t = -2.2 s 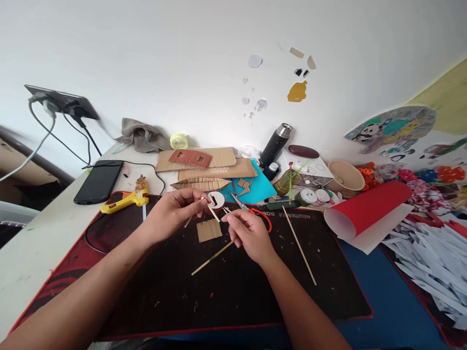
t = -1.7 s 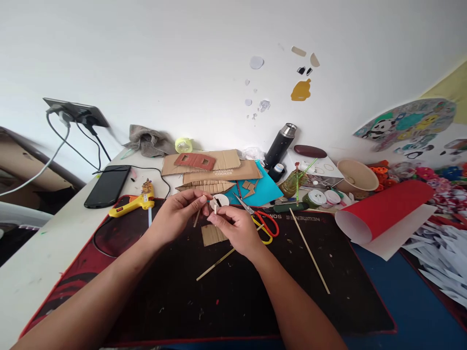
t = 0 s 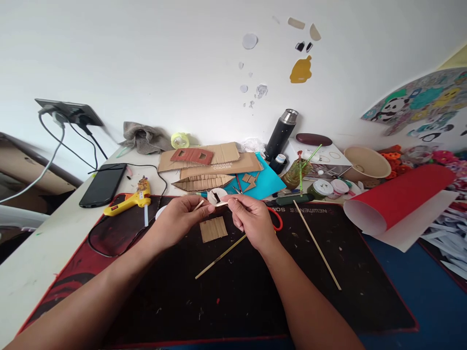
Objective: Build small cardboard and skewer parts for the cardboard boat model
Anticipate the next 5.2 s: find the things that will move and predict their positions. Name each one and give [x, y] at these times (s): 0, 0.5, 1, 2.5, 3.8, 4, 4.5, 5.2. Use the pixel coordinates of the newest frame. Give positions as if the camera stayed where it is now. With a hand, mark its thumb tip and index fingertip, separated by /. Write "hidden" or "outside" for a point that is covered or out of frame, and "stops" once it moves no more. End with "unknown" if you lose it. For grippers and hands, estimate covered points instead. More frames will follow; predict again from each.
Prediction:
short wooden skewer piece: [199, 205] [195, 197] hidden [215, 205] [211, 208] [215, 211] [220, 214] [219, 218]
short wooden skewer piece: [224, 204] [230, 207] hidden [219, 214] [219, 215] [218, 217] [218, 218] [214, 221]
left hand: [220, 206]/[209, 218] [209, 193]/[217, 196] [231, 222]/[224, 237] [227, 217]/[224, 218] [222, 208]/[225, 208] [224, 208]/[225, 214] [225, 208]/[226, 209] [224, 210]/[214, 211]
right hand: [228, 198]/[219, 200] [236, 192]/[231, 204] [217, 211]/[211, 217] [222, 207]/[223, 212] [228, 200]/[230, 204] [226, 201]/[229, 206] stops

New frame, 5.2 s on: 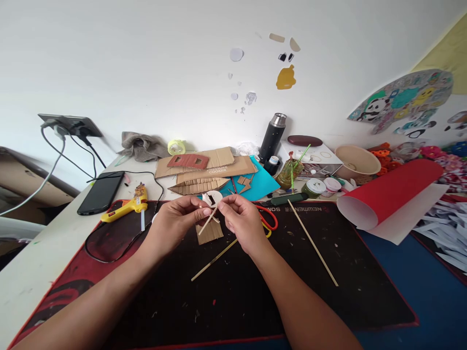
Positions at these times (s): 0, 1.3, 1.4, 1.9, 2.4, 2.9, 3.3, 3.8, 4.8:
short wooden skewer piece: [212, 217] [204, 208] [202, 206] [202, 211] [203, 208] stops
short wooden skewer piece: [208, 221] [204, 214] [202, 213] [203, 217] [204, 214] [205, 214] [205, 213] [206, 211] [207, 208]
left hand: [216, 209]/[208, 210] [210, 209]/[205, 203] [209, 206]/[203, 201] [210, 211]/[208, 204] [211, 209]/[209, 202] [211, 208]/[208, 211] stops
right hand: [216, 201]/[221, 208] [211, 205]/[213, 213] [208, 209]/[209, 213] [206, 213]/[209, 217] [207, 210]/[209, 215] stops

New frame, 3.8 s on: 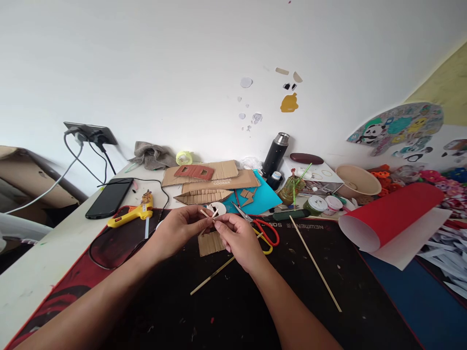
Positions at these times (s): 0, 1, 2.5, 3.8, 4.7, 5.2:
short wooden skewer piece: [208, 217] [208, 216] [205, 215] [185, 193] [189, 198] [191, 202]
short wooden skewer piece: [210, 222] [212, 219] [213, 218] [217, 213] [217, 212] [214, 199]
left hand: [218, 219]/[216, 219] [215, 218]/[214, 221] [215, 220]/[210, 222] [189, 194]/[185, 197] [190, 201]/[187, 204] [188, 201]/[187, 205]
right hand: [213, 221]/[213, 224] [214, 221]/[213, 226] [210, 222]/[212, 226] [217, 216]/[214, 223] [220, 216]/[215, 221] [216, 198]/[213, 202]

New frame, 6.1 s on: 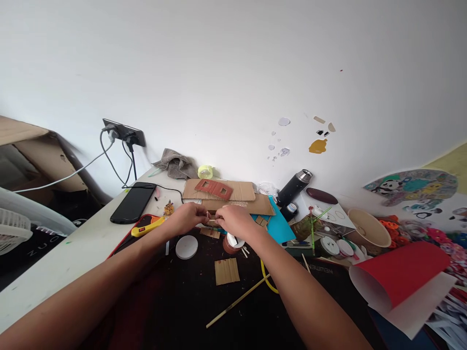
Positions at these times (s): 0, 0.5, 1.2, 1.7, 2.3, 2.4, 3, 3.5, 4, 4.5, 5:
short wooden skewer piece: [214, 217] [210, 217] [209, 219] [208, 218] [208, 219] [208, 219] [207, 220] [204, 222] stops

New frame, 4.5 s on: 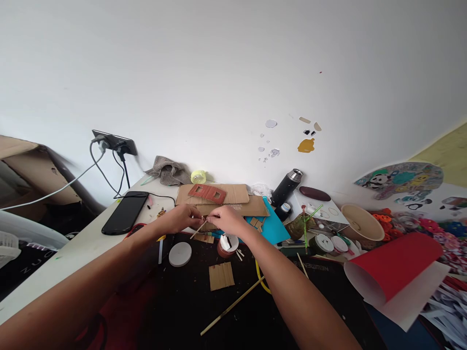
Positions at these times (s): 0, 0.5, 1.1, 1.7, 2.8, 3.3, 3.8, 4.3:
short wooden skewer piece: [203, 220] [201, 219] [200, 219] [200, 209] [207, 250] [204, 263] [205, 263] [217, 261]
short wooden skewer piece: [198, 229] [198, 230] [196, 229] [198, 221] [211, 261] [207, 274] [207, 270] [219, 263]
left hand: [205, 222]/[200, 227] [203, 224]/[200, 226] [202, 223]/[196, 226] [204, 210]/[197, 215] [218, 261]/[207, 259] [212, 273]/[205, 274] [215, 270]/[204, 270] [225, 263]/[220, 263]
right hand: [206, 218]/[210, 225] [205, 217]/[207, 225] [205, 217]/[208, 225] [212, 212]/[207, 216] [205, 277]/[206, 284] [202, 293]/[203, 302] [203, 289]/[208, 299] [217, 278]/[215, 288]

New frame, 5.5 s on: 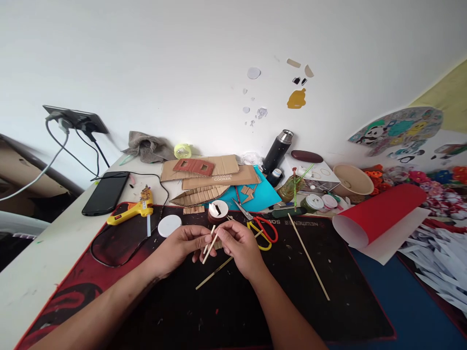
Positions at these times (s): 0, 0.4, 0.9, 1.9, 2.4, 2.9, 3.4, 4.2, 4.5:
short wooden skewer piece: [208, 242] [210, 243] [210, 244] [212, 239] [213, 236] [212, 238] [214, 238] [211, 232] [210, 232]
short wooden skewer piece: [210, 249] [212, 246] [213, 246] [215, 243] [216, 238] [215, 242] [217, 240] [213, 234] [212, 234]
left hand: [217, 236]/[215, 249] [217, 239]/[217, 248] [219, 243]/[216, 249] [218, 242]/[222, 248] [217, 244]/[221, 247] [218, 245]/[221, 249] [218, 246]/[218, 253] [211, 231]/[207, 235] [209, 231]/[206, 235]

